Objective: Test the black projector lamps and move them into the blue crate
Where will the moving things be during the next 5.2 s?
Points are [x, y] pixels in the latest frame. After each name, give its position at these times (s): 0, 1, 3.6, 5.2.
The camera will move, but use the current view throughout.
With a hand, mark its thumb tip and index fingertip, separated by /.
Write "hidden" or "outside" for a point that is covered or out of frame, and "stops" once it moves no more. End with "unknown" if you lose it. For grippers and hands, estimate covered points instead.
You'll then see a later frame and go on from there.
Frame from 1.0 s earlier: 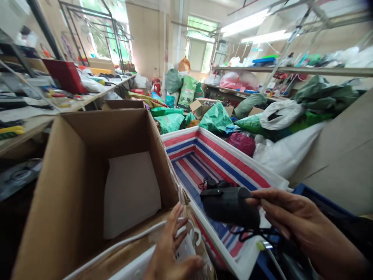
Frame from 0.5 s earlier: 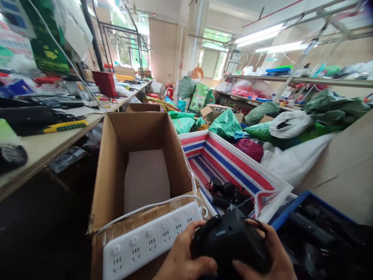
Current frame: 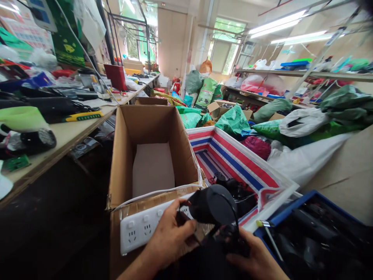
black projector lamp with cord: [211, 206] [189, 180] [187, 185] [264, 246]
left hand: [198, 219]/[194, 205] [171, 195]/[165, 184] [173, 201]/[176, 186] [268, 267]/[257, 247]
right hand: [226, 251]/[225, 227] [199, 207]/[196, 204] [204, 201]/[207, 192] unknown

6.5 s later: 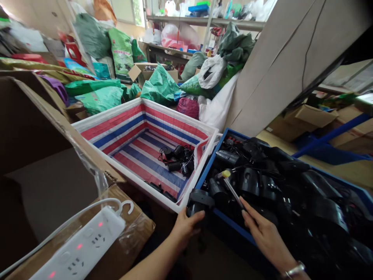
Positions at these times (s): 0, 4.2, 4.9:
black projector lamp with cord: hidden [114, 178] outside
small yellow-headed mallet with metal handle: [231, 187] [200, 178] [200, 178]
left hand: [204, 211]/[199, 206] [74, 217]/[111, 197] outside
right hand: [244, 212]/[240, 196] [132, 177]/[128, 148] outside/[72, 236]

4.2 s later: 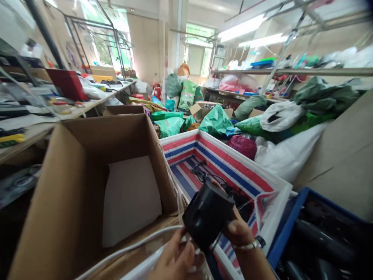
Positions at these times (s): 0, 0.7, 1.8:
black projector lamp with cord: [208, 215] outside outside
left hand: [189, 246]/[197, 232] outside unknown
right hand: [232, 225]/[213, 186] outside/[186, 266] outside/[176, 278]

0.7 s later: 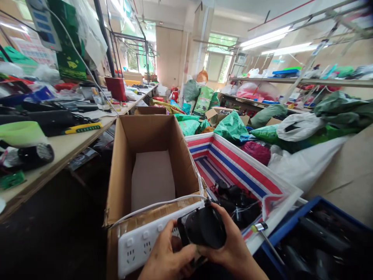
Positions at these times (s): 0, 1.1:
black projector lamp with cord: [202, 228] [182, 234]
left hand: [196, 243]/[190, 225] [160, 246]/[154, 226]
right hand: [205, 246]/[211, 204] [222, 247]/[203, 213]

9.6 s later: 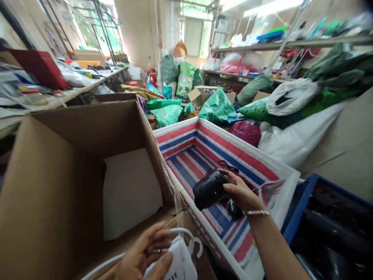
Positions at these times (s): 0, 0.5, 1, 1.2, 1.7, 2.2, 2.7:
black projector lamp with cord: [211, 189] [161, 275] outside outside outside [155, 256] [93, 249]
right hand: [223, 185]/[216, 171] outside/[200, 230] outside/[191, 254] outside/[192, 255] outside/[172, 264] outside outside

